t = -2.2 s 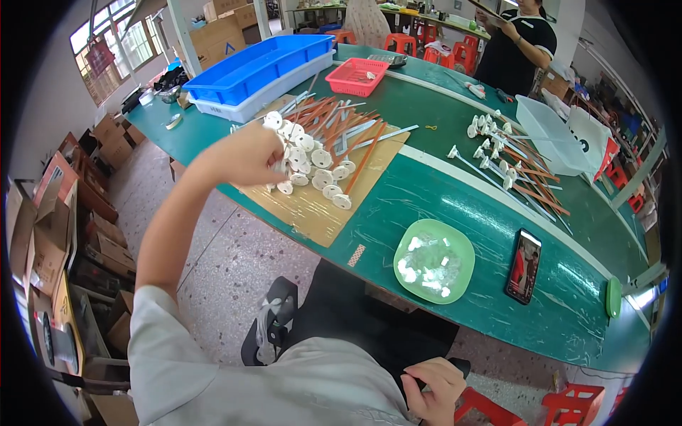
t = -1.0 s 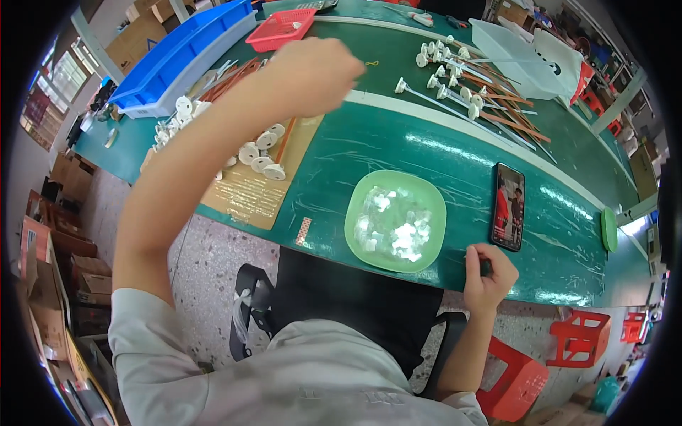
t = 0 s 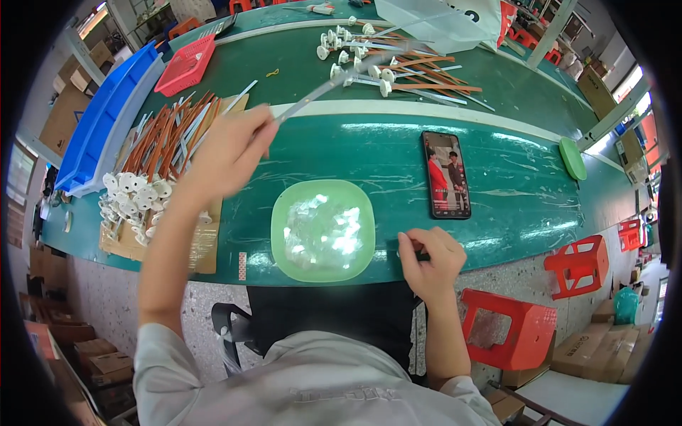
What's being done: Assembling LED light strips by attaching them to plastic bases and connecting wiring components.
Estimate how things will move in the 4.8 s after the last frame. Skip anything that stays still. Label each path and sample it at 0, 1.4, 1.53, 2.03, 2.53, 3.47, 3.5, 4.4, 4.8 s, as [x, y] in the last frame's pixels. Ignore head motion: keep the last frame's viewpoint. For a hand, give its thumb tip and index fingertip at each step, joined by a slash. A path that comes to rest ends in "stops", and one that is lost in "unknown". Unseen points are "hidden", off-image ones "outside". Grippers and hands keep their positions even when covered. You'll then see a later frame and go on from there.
LED strip with round white base: [336, 82] [248, 237] [246, 247] [206, 253] [159, 222] [153, 217] [153, 218] [152, 234] [150, 239]
left hand: [273, 127]/[265, 134] [304, 376]/[310, 326] [300, 377]/[312, 328] [296, 382]/[303, 336] [247, 250]/[232, 222] [268, 258]/[252, 227] [268, 259]/[253, 227] [275, 263]/[257, 234] [272, 265]/[255, 235]
right hand: [403, 235]/[409, 238] [323, 360]/[309, 357] [323, 363]/[308, 360] [314, 363]/[304, 361] [331, 214]/[328, 198] [334, 240]/[327, 225] [335, 244]/[327, 231] [332, 249]/[326, 246] [336, 252]/[333, 247]

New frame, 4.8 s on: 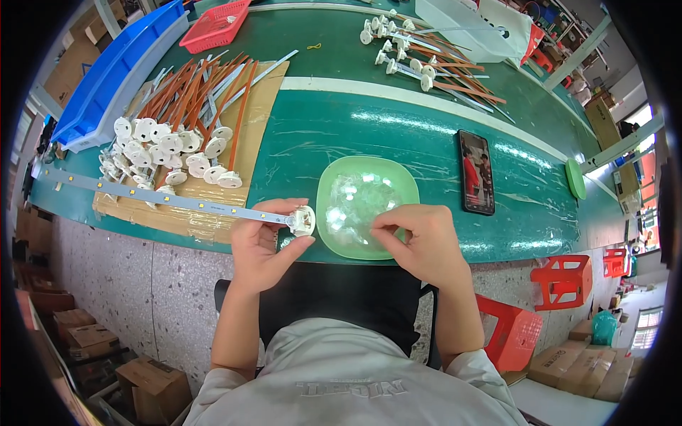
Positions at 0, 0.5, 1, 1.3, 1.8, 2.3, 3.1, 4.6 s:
LED strip with round white base: [170, 199] [239, 310] [256, 328] [249, 330] [251, 341] [272, 322] [223, 266] hidden
left hand: [308, 241]/[296, 207] [327, 333]/[297, 272] [345, 365]/[333, 311] [350, 354]/[340, 309] [343, 387]/[346, 351] [346, 358]/[342, 308] [278, 297]/[262, 245] [189, 79]/[182, 69]
right hand: [380, 233]/[378, 228] [367, 310]/[365, 307] [356, 332]/[359, 329] [357, 334]/[357, 328] [351, 361]/[354, 360] [357, 331]/[362, 328] [422, 253]/[427, 256] [414, 226]/[419, 227]

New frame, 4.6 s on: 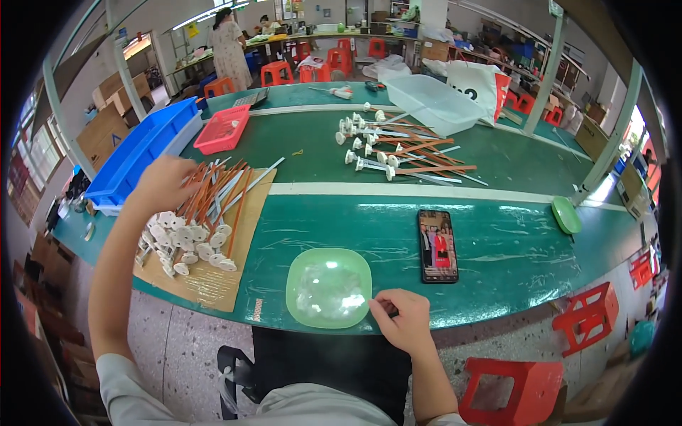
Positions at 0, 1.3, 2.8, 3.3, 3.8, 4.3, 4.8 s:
LED strip with round white base: [433, 169] [409, 155] [311, 287] [284, 295] [285, 292] [213, 249] [238, 222]
left hand: [197, 186]/[192, 177] [356, 195]/[354, 180] [306, 391]/[319, 367] [303, 397]/[309, 371] [310, 396]/[313, 370] [293, 358]/[281, 325] [291, 321]/[279, 295]
right hand: [375, 301]/[379, 301] [381, 304]/[390, 301] [329, 381]/[323, 376] [319, 388]/[314, 380] [326, 384]/[319, 378] [345, 323]/[340, 314] [329, 289]/[324, 270]

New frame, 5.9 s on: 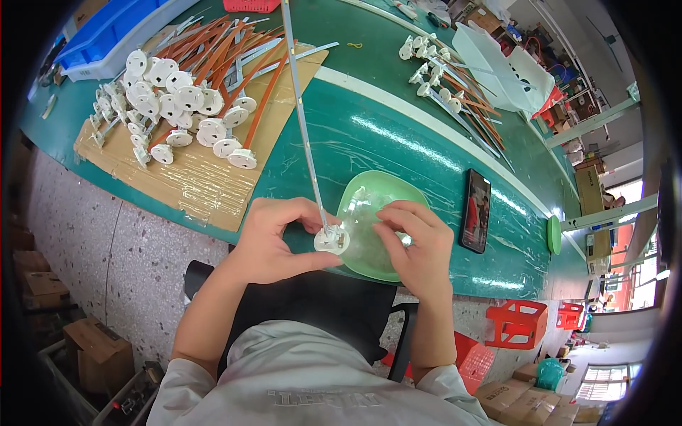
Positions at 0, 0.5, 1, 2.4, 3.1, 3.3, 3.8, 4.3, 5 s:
LED strip with round white base: [300, 117] [297, 115] [292, 107] [336, 256] [341, 257] [343, 261] [306, 291] [280, 297] [323, 287]
left hand: [333, 262]/[318, 231] [335, 258]/[327, 227] [327, 255]/[317, 227] [372, 409]/[380, 347] [369, 398]/[368, 337] [365, 395]/[366, 327] [364, 422]/[375, 365] outside/[345, 390] outside/[377, 398]
right hand: [383, 226]/[384, 216] [403, 227]/[403, 221] [421, 220]/[419, 215] [319, 368]/[330, 359] [322, 368]/[333, 360] [324, 368]/[331, 362] [349, 359]/[365, 357] [341, 349]/[362, 347] [358, 343]/[373, 343]

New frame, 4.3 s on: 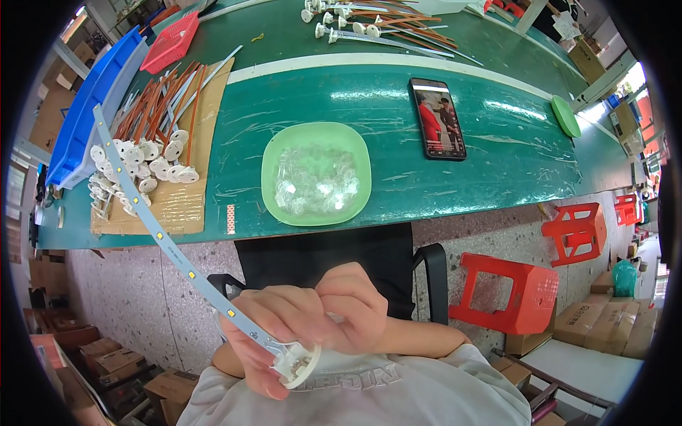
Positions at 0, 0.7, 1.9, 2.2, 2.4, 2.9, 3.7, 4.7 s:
LED strip with round white base: [177, 256] [196, 238] [208, 308] [216, 281] [204, 293] [187, 272] [79, 118] hidden
left hand: [281, 397]/[271, 343] [277, 410]/[293, 350] [329, 345]/[306, 301] [311, 355]/[310, 305] [323, 353]/[319, 310] [318, 347]/[320, 307] [101, 207]/[96, 207] [151, 51]/[142, 51]
right hand: [307, 309]/[315, 301] [327, 299]/[330, 296] [332, 316]/[329, 311] [329, 331]/[325, 324] [332, 327]/[327, 323] [335, 326]/[323, 317] [420, 174]/[426, 179] [406, 178]/[412, 181]

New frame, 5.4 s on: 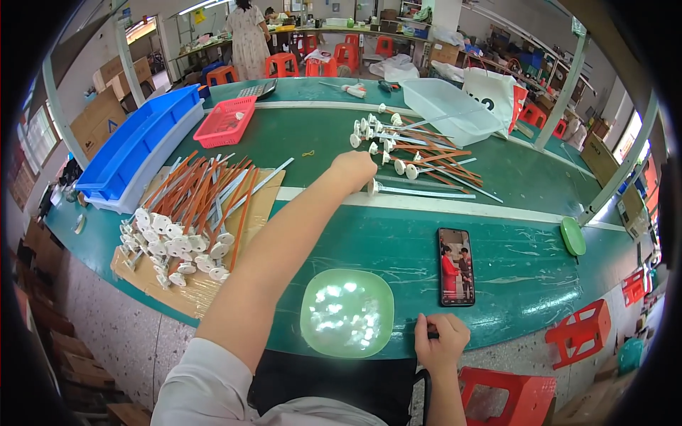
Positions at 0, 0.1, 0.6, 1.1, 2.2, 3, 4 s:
LED strip with round white base: [413, 192] [409, 186] [349, 195] [298, 297] [231, 351] [190, 277] [209, 248]
left hand: [352, 181]/[359, 177] [347, 182]/[350, 182] [305, 277]/[307, 275] [335, 396]/[347, 380] outside [277, 329]/[273, 298] [303, 331]/[300, 306]
right hand: [423, 318]/[427, 324] [422, 319]/[427, 325] [418, 323]/[423, 326] [339, 405]/[347, 403] outside [347, 339]/[342, 321] [351, 332]/[348, 325]

